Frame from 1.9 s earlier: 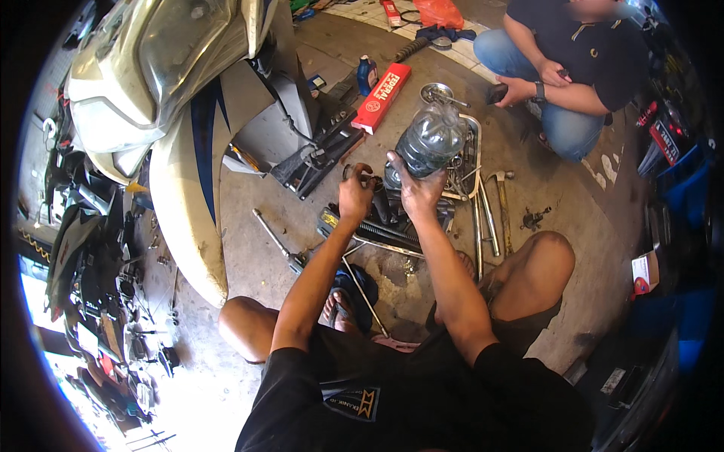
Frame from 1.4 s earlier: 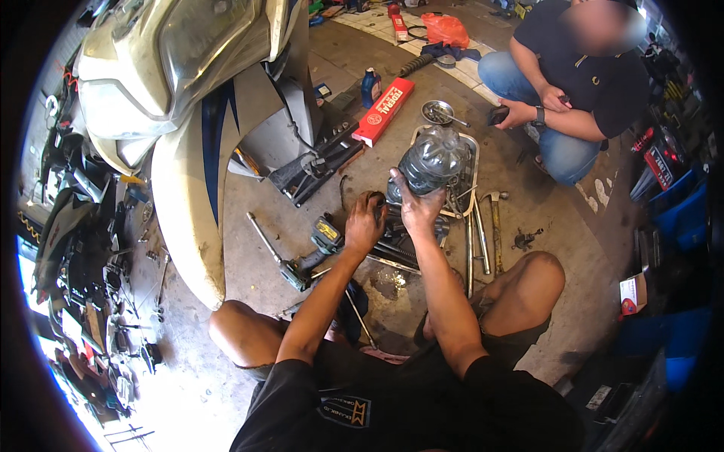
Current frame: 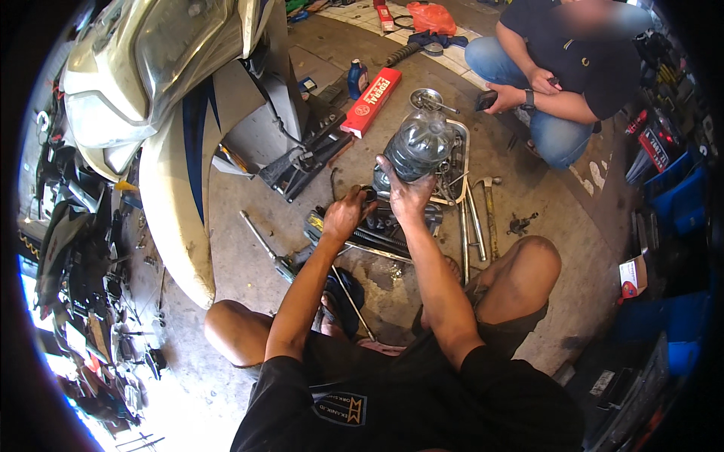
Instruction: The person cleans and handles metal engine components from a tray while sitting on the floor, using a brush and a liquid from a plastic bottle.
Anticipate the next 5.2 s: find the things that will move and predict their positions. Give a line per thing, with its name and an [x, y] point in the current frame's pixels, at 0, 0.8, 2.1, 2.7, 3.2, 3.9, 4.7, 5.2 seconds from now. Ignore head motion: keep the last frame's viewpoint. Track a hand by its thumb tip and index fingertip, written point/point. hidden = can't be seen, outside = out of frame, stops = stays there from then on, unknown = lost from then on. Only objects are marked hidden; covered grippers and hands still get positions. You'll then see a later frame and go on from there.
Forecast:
clear plastic bottle of dark liquid: [416, 149] [418, 149] [423, 154] [421, 152] [430, 163] [419, 171] [409, 174] [417, 173]
dark metal fork tube: [370, 198] [368, 203] [366, 203] [372, 202] [375, 198] [343, 197] [350, 201] [352, 203]
left hand: [373, 206]/[362, 195] [360, 185]/[361, 182] [358, 194]/[369, 186] [360, 181]/[371, 185] [388, 203]/[375, 187] [359, 197]/[350, 195] [370, 207]/[353, 195] [370, 209]/[362, 202]
right hand: [380, 161]/[399, 150] [382, 160]/[402, 151] [384, 160]/[413, 153] [383, 162]/[405, 152] [396, 169]/[422, 157] [385, 173]/[416, 161] [375, 180]/[396, 171] [381, 180]/[410, 169]

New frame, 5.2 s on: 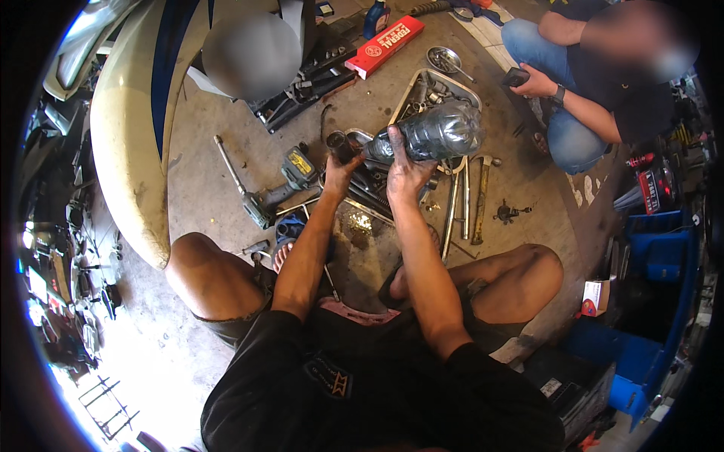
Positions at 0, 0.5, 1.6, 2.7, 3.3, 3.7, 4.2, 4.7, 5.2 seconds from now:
clear plastic bottle of dark liquid: [430, 133] [425, 137] [437, 136] [439, 119] [419, 114] [415, 115] [413, 111] [413, 114] [404, 116]
dark metal fork tube: [342, 148] [348, 152] [354, 134] [369, 160] [369, 182] [363, 188] [355, 182] [353, 165] [352, 169]
left hand: [360, 159]/[353, 149] [368, 169]/[362, 155] [367, 147]/[365, 150] [379, 168]/[379, 166] [370, 163]/[380, 155] [360, 167]/[376, 159] [351, 163]/[361, 158] [354, 149]/[365, 144] [346, 158]/[365, 150]
right hand: [389, 132]/[420, 127] [391, 134]/[422, 129] [399, 138]/[432, 127] [400, 134]/[430, 119] [388, 131]/[417, 115] [385, 133]/[417, 118] [385, 131]/[416, 116] [386, 132]/[418, 115] [378, 133]/[410, 114]

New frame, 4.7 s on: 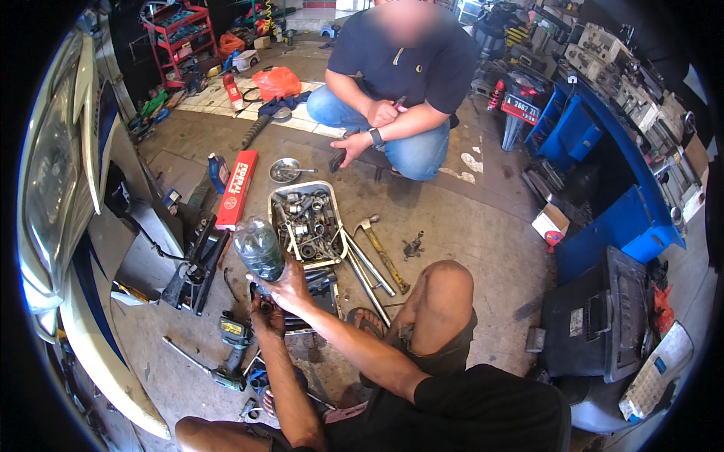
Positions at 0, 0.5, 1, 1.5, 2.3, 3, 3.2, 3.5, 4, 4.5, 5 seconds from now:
clear plastic bottle of dark liquid: [260, 251] [254, 257] [253, 257] [256, 259] [275, 244] [272, 244] [273, 244] [275, 247] [273, 253] stops
dark metal fork tube: [265, 305] [268, 308] [271, 307] [275, 310] [272, 298] [273, 302] [277, 303] [282, 310] [276, 308] [285, 319] [281, 320]
left hand: [257, 293]/[262, 284] [257, 302]/[267, 287] [258, 289]/[269, 279] [265, 290]/[277, 282] [268, 297]/[283, 290] [275, 303]/[290, 300] [275, 305]/[291, 301] [277, 311]/[294, 307] [282, 307]/[290, 308] [273, 310]/[282, 303] [268, 302]/[280, 296]
right hand: [250, 277]/[265, 248] [246, 281]/[258, 252] [247, 282]/[261, 253] [250, 285]/[264, 255] [259, 269]/[274, 249] [254, 272]/[270, 249] [255, 272]/[272, 249] [257, 273]/[276, 248] [252, 278]/[268, 254] [256, 281]/[280, 251] [250, 277]/[281, 244]

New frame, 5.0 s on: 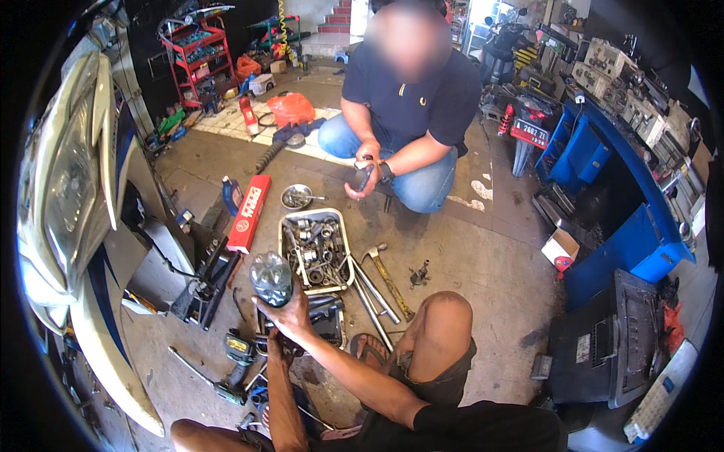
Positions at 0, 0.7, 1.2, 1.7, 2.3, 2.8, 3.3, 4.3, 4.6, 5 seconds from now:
clear plastic bottle of dark liquid: [273, 280] [277, 276] [277, 268] [265, 292] [255, 308] [256, 308] [266, 295] [265, 289] [259, 293] [254, 296]
dark metal fork tube: [285, 342] [285, 333] [285, 330] [276, 329] [277, 329] [279, 330] [282, 329] [291, 332] stops
left hand: [273, 325]/[285, 319] [275, 326]/[285, 314] [271, 317]/[277, 314] [264, 319]/[271, 316] [265, 318]/[270, 318] [267, 319]/[272, 318] [278, 330]/[290, 324] [294, 335]/[302, 334] [295, 338]/[308, 335] [293, 342]/[305, 338]
right hand: [253, 300]/[284, 271] [258, 295]/[285, 269] [253, 290]/[281, 258] [246, 297]/[273, 253] [241, 300]/[264, 256] [242, 297]/[263, 257] [251, 285]/[277, 246] [253, 286]/[277, 252] [248, 283]/[271, 257] [244, 287]/[267, 257]

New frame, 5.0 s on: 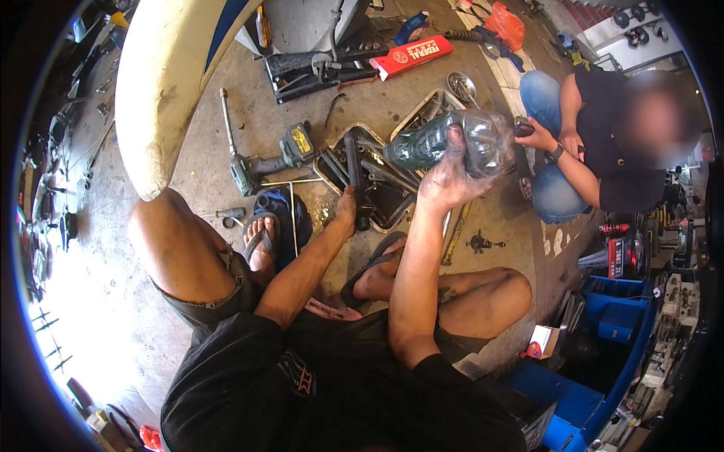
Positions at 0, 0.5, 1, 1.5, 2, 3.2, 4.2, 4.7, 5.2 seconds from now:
clear plastic bottle of dark liquid: [447, 142] [447, 146] [446, 147] [455, 160] [468, 171] [452, 154] [440, 150] [436, 158] [431, 165]
dark metal fork tube: [356, 180] [356, 180] [358, 179] [361, 180] [371, 176] [360, 173] [346, 174] [210, 179] [195, 199]
left hand: [352, 187]/[364, 193] [354, 182]/[363, 196] [360, 185]/[364, 194] [356, 178]/[372, 187] [365, 162]/[380, 175] [362, 170]/[366, 178] [336, 196]/[336, 202] [221, 176]/[231, 183] [217, 197]/[209, 213]
right hand: [457, 126]/[498, 131] [455, 126]/[496, 128] [442, 127]/[497, 127] [458, 135]/[501, 133] [466, 147]/[512, 143] [456, 132]/[500, 133] [453, 131]/[476, 144] [466, 142]/[479, 153] [461, 144]/[473, 156]

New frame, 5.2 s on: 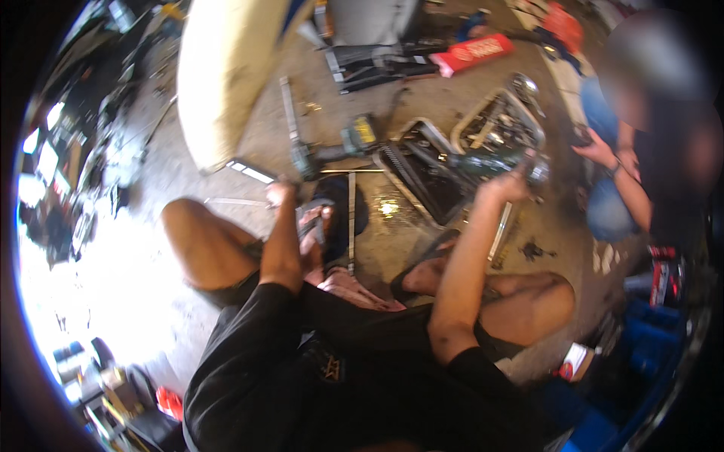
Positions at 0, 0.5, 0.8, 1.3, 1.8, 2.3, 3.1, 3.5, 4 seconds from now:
clear plastic bottle of dark liquid: [498, 167] [519, 166] [532, 177] [564, 180] [546, 166] [530, 155] [529, 154] stops
dark metal fork tube: [260, 176] [274, 171] stops
dark metal fork tube: [430, 160] [430, 160] [430, 160] [467, 165] [456, 160] [444, 141] [441, 151] [438, 153] [436, 154]
left hand: [283, 177]/[272, 191] [407, 183]/[409, 167] [458, 193]/[469, 180] [471, 178]/[481, 151] [472, 181]/[469, 158] [450, 142]/[454, 134] [447, 170]/[450, 140] [444, 171]/[451, 143] [440, 170]/[447, 143]
right hand: [529, 149]/[539, 163] [537, 149]/[554, 166] [544, 160]/[566, 177] [586, 167]/[604, 184] [562, 150]/[594, 168] [542, 138]/[580, 156] [543, 137]/[577, 154] stops

